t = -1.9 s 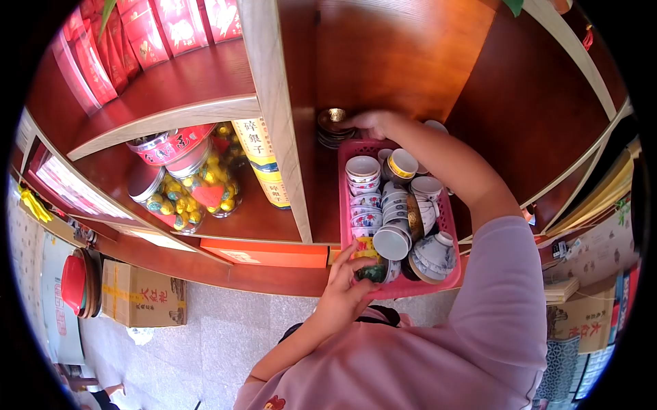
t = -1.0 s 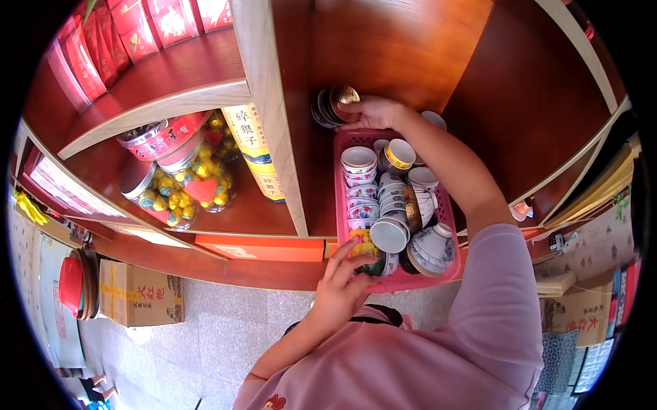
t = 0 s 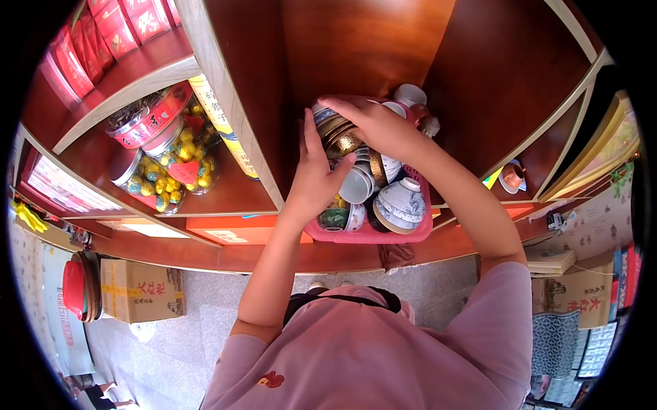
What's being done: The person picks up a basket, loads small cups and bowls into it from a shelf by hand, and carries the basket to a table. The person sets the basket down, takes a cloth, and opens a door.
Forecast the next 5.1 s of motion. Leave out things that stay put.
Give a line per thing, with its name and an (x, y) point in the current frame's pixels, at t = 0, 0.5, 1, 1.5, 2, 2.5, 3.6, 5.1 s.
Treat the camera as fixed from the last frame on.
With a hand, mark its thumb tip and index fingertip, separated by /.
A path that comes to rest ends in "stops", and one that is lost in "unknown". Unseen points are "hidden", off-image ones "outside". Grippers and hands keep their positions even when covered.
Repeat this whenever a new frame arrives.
pink plastic basket: (370, 176) (370, 176) (370, 176) (370, 176) (370, 172) (368, 172) (374, 192) (367, 176)
stack of gold and blue-patterned bowls: (337, 131) (334, 145) (338, 149) (342, 169) (340, 169) (341, 168) (343, 197) (330, 171)
left hand: (350, 155)/(305, 112) (353, 167)/(311, 124) (331, 148)/(309, 126) (316, 143)/(303, 130) (301, 155)/(309, 145) (313, 164)/(306, 147) (304, 176)/(326, 170) (294, 172)/(312, 159)
right hand: (352, 129)/(322, 101) (357, 146)/(317, 128) (384, 195)/(348, 183) (455, 156)/(436, 144) (429, 184)/(424, 170) (423, 185)/(418, 167) (425, 191)/(419, 161) (392, 254)/(395, 249)

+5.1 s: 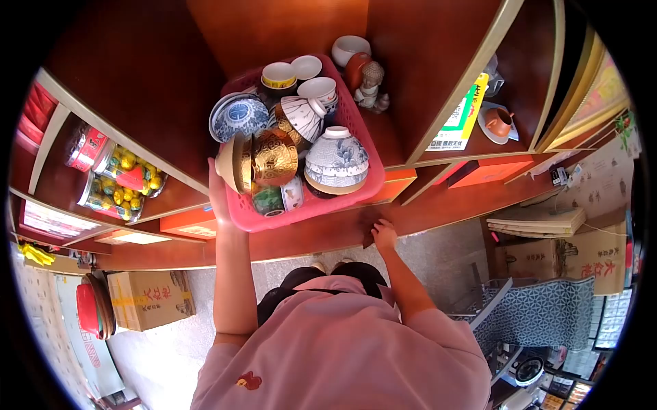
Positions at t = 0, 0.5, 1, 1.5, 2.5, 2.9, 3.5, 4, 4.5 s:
pink plastic basket: (300, 146) (292, 140) (281, 140) (290, 142) (287, 372) outside outside outside outside
stack of gold and blue-patterned bowls: (253, 149) (254, 147) (248, 147) (252, 159) (254, 351) outside outside outside outside
brown cloth: (370, 228) (431, 219) (317, 141) (326, 154) (304, 404) outside outside outside outside
left hand: (212, 159)/(233, 140) (213, 156)/(232, 135) (200, 146)/(229, 128) (218, 143)/(234, 131) (227, 323)/(261, 305) outside/(333, 401) outside outside (173, 406)/(189, 397)
right hand: (375, 227)/(378, 222) (450, 198)/(454, 185) (353, 100)/(366, 91) (353, 129)/(344, 111) (339, 409)/(367, 372) outside outside outside outside

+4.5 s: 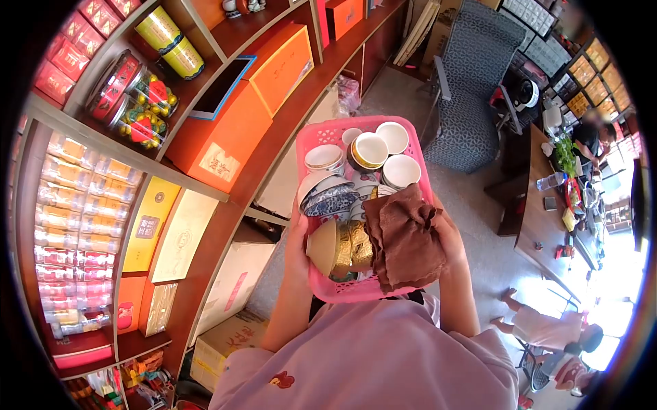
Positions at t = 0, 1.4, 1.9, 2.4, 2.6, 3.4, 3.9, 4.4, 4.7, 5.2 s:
pink plastic basket: (364, 209) (554, 270) (557, 254) (567, 232) (568, 233) (573, 236) (556, 238) (530, 236) (537, 233) (546, 229)
stack of gold and blue-patterned bowls: (337, 230) (551, 288) (555, 274) (568, 252) (570, 253) (574, 252) (556, 253) (528, 246) (535, 240) (545, 234)
brown cloth: (403, 239) (566, 296) (574, 280) (586, 251) (584, 249) (586, 253) (569, 252) (544, 250) (546, 248) (555, 243)
left hand: (305, 215)/(310, 191) (556, 281)/(551, 260) (559, 265)/(549, 243) (569, 250)/(559, 233) (576, 253)/(563, 231) (579, 251)/(570, 233) (561, 246)/(555, 238) (529, 235)/(525, 232) (538, 227)/(534, 224) (549, 220)/(543, 218)
right hand: (428, 215)/(415, 189) (579, 284)/(574, 264) (584, 267)/(577, 246) (590, 240)/(586, 220) (588, 238)/(583, 219) (589, 245)/(586, 228) (570, 244)/(568, 231) (546, 244)/(544, 233) (549, 243)/(548, 233) (559, 237)/(556, 230)

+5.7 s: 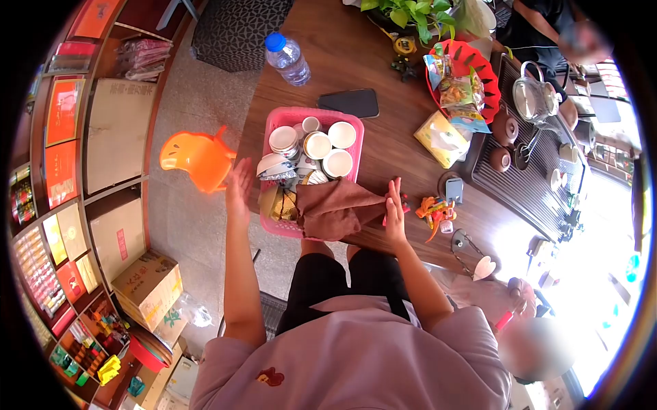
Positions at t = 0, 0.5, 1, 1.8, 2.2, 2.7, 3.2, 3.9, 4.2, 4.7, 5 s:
brown cloth: (337, 209) (376, 210) (360, 241) (384, 231) (384, 231) (392, 228) (359, 248) (350, 253) (346, 259) (311, 268) (299, 251)
black smartphone: (349, 102) (349, 102) (349, 102) (349, 102) (349, 102) (349, 102) (368, 117) (477, 180) (475, 167) stops
pink toy shovel: (395, 218) (395, 218) (395, 217) hidden hidden (427, 234) stops
orange plastic toy: (436, 213) (436, 213) (430, 220) (459, 216) (469, 223) (455, 229) stops
small dark red toy: (404, 203) (408, 203) (410, 204) hidden hidden (433, 222) stops
left hand: (230, 172)/(244, 158) (375, 239)/(365, 199) (363, 241)/(362, 228) (422, 228)/(421, 213) (432, 233)/(431, 217) (403, 223)/(399, 216) (361, 238)/(364, 234) (352, 249)/(355, 242) (348, 253)/(352, 247) (295, 259)/(302, 257) (284, 236)/(289, 231)
right hand: (389, 198)/(388, 181) (399, 198)/(387, 187) (407, 213)/(413, 191) (432, 223)/(432, 214) (443, 229)/(443, 220) (413, 182)/(409, 153) (372, 142)/(378, 105) (465, 197)/(490, 183) (463, 182)/(488, 167) (439, 171)/(451, 159) (344, 105)/(344, 105)

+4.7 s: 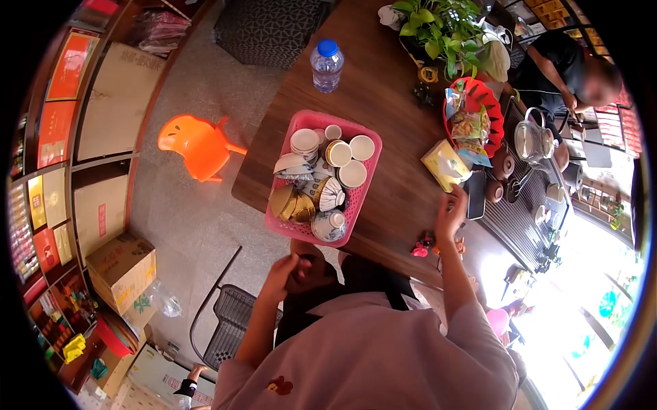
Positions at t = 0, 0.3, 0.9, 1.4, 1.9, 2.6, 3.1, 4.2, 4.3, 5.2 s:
pink plastic basket: (323, 177) (322, 177) (361, 156) (370, 154) (370, 154) (370, 154) (370, 154) hidden hidden hidden
stack of gold and blue-patterned bowls: (292, 192) (292, 192) (335, 160) (348, 156) (348, 156) (348, 156) (348, 156) hidden hidden hidden
brown cloth: (310, 271) (300, 253) (320, 228) (325, 224) (305, 213) (305, 213) (261, 270) (97, 346) (97, 351) (105, 381)
water bottle with blue cap: (326, 67) (326, 67) (326, 67) (326, 67) (361, 45) (378, 30) (378, 30) hidden hidden hidden
left hand: (298, 259)/(304, 259) (289, 236)/(293, 232) (318, 203)/(322, 204) (321, 199)/(326, 196) (290, 188)/(274, 173) (287, 192)/(276, 172) (254, 262)/(251, 249) (109, 365)/(107, 356) (113, 370)/(110, 362) (114, 387)/(114, 385)
right hand: (443, 194)/(454, 185) (371, 120)/(369, 120) (415, 109)/(416, 116) (361, 92)/(381, 58) (351, 46)/(376, 27) (342, 105)/(368, 74) (277, 296)/(269, 282) (85, 325)/(86, 326) (83, 335)/(86, 335) (99, 375)/(104, 379)

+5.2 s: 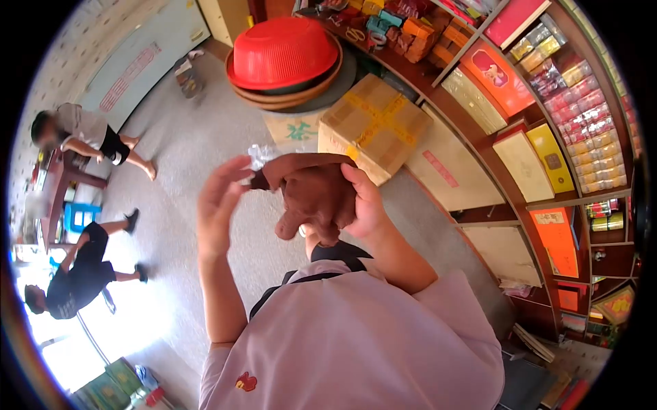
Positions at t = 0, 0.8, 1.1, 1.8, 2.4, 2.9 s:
brown cloth: (313, 195) (220, 11) outside outside outside outside
left hand: (239, 184)/(241, 160) (196, 10)/(202, 17) outside outside outside outside
right hand: (353, 168)/(312, 167) (252, 0)/(247, 4) outside outside outside outside

